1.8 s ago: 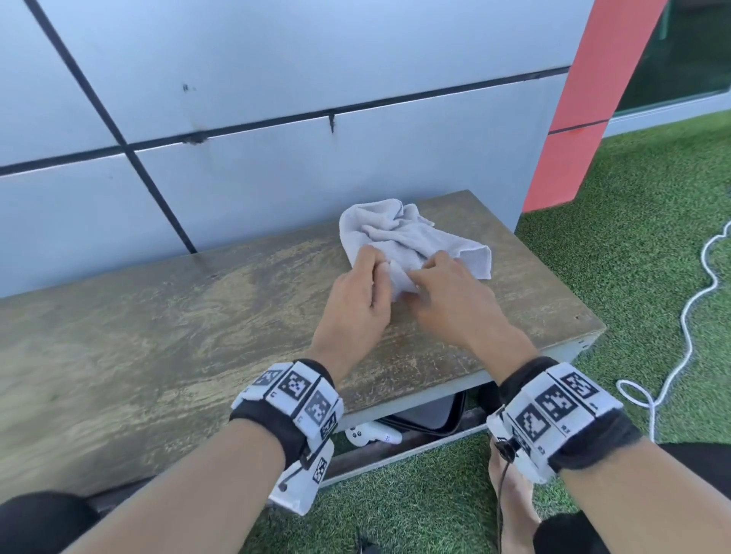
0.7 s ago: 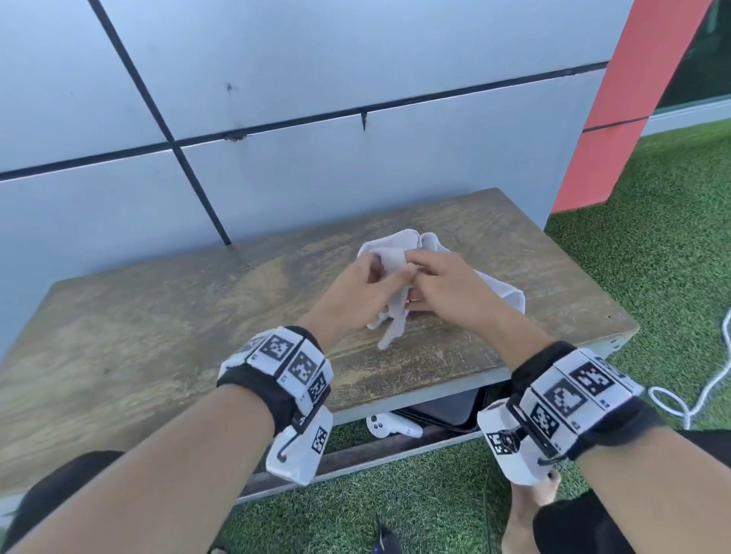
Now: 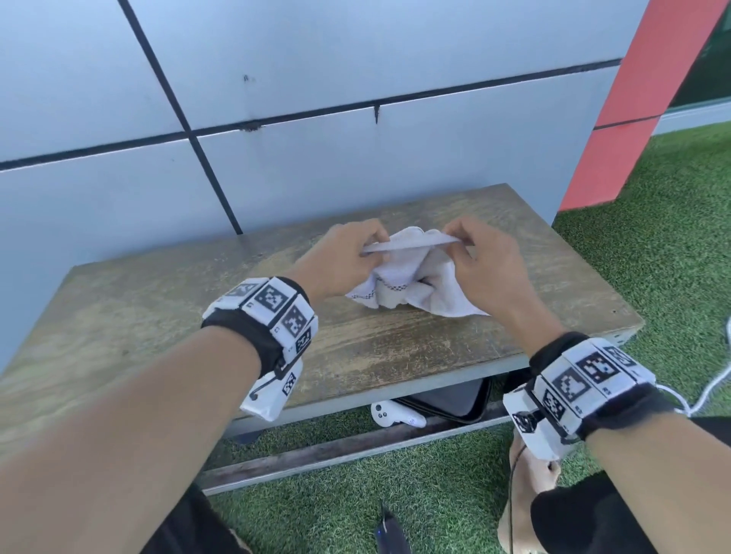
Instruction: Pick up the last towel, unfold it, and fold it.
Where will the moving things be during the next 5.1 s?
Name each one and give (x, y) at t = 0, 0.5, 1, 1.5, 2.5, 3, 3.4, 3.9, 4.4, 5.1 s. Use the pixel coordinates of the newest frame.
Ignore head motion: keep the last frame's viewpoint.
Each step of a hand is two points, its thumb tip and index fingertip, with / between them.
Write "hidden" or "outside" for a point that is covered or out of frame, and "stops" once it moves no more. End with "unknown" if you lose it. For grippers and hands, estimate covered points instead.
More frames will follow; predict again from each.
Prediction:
light grey towel with checkered stripe: (413, 272) (371, 186) (362, 325) (378, 315) (275, 123) (260, 135) (260, 158) (277, 230) (278, 245) (287, 304)
left hand: (385, 254)/(381, 257) (207, 56)/(221, 69) (279, 298)/(239, 312) (345, 307)/(336, 319) (202, 95)/(188, 121) (147, 69)/(153, 80) (159, 119)/(164, 145) (186, 249)/(181, 277) (160, 246)/(177, 266) (185, 311)/(203, 320)
right hand: (455, 244)/(444, 241) (433, 87)/(430, 91) (460, 299)/(469, 312) (411, 301)/(417, 307) (341, 97)/(341, 106) (336, 64)/(335, 73) (350, 113)/(345, 117) (375, 216)/(367, 217) (384, 206)/(384, 209) (371, 264)/(371, 273)

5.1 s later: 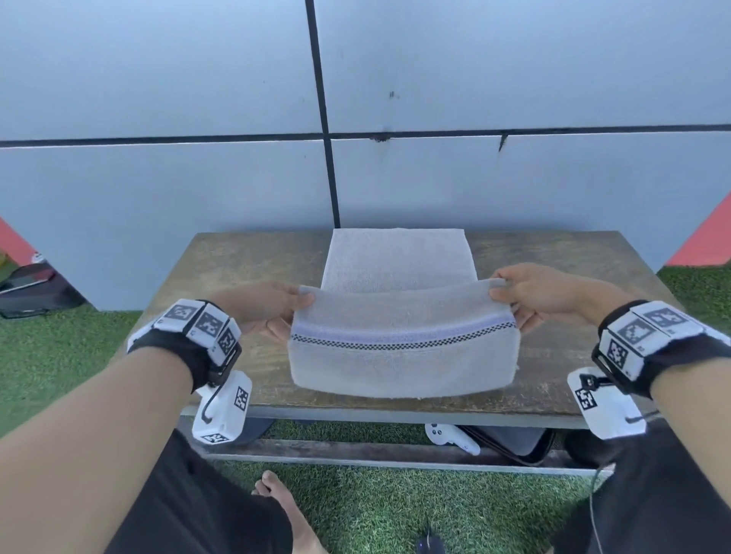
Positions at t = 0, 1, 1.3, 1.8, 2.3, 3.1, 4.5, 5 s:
light grey towel with checkered stripe: (402, 314) (403, 288) (403, 269) (401, 304) (402, 324) (400, 331) (411, 313) (414, 228)
left hand: (313, 301)/(322, 311) (342, 227)/(329, 234) (339, 217)/(332, 218) (311, 305)/(308, 303) (313, 346)/(312, 349) (316, 356)/(314, 357) (313, 293)/(311, 294) (300, 122)/(302, 132)
right hand: (490, 294)/(486, 302) (454, 226)/(465, 234) (472, 219)/(470, 218) (492, 284)/(485, 279) (496, 345)/(492, 339) (477, 359)/(479, 362) (528, 292)/(525, 294) (550, 128)/(543, 134)

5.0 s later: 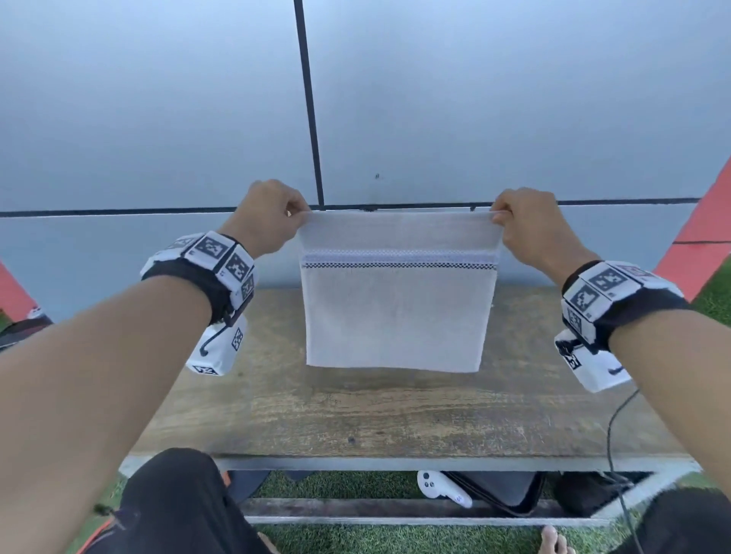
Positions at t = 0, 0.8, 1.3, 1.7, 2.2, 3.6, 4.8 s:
light grey towel with checkered stripe: (397, 290) (393, 384) (389, 375) (388, 370) (390, 377) (390, 367) (395, 381)
left hand: (304, 209)/(306, 216) (299, 400)/(301, 397) (309, 345)/(309, 349) (314, 338)/(312, 347) (319, 347)/(318, 353) (310, 388)/(309, 377) (337, 369)/(333, 356)
right hand: (501, 213)/(496, 216) (484, 388)/(487, 395) (456, 340)/(456, 343) (447, 332)/(447, 339) (459, 346)/(456, 354) (482, 388)/(470, 380) (452, 378)/(455, 365)

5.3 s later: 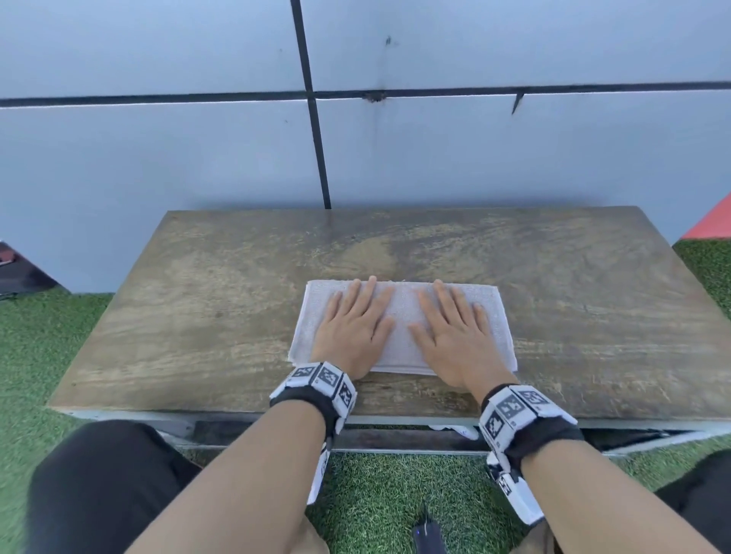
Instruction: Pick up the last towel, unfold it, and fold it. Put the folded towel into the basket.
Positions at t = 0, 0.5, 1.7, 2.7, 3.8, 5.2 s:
light grey towel with checkered stripe: (402, 326) (395, 328) (413, 350) (395, 358) (389, 351) (220, 334)
left hand: (389, 316)/(387, 285) (355, 321)/(341, 288) (366, 389)/(361, 395) (361, 309)/(347, 336) (367, 323)/(354, 289) (195, 336)/(186, 302)
right hand: (415, 323)/(423, 289) (435, 321)/(446, 296) (443, 432)/(424, 382) (427, 328)/(441, 356) (408, 345)/(429, 333) (271, 322)/(256, 317)

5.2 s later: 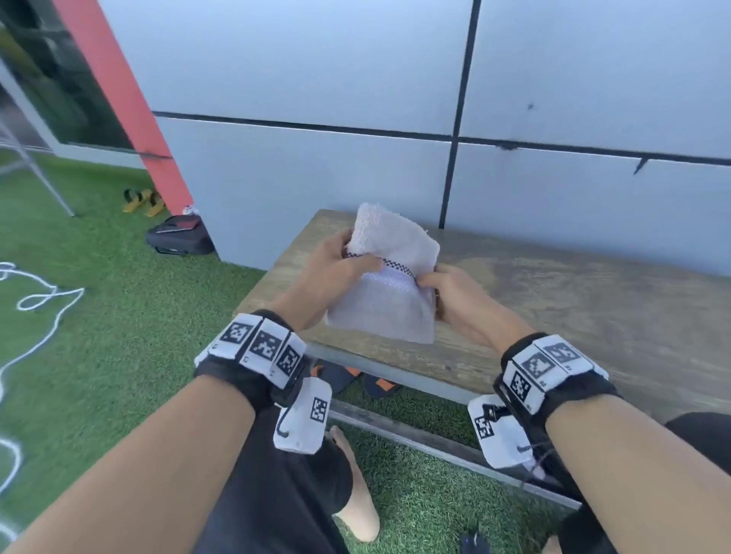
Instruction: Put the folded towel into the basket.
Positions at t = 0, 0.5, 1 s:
light grey towel with checkered stripe: (387, 275) (159, 338) (224, 444)
left hand: (385, 265)/(383, 244) (124, 345)/(113, 343) (211, 456)/(194, 461)
right hand: (415, 281)/(403, 276) (184, 324)/(188, 311) (232, 425)/(227, 402)

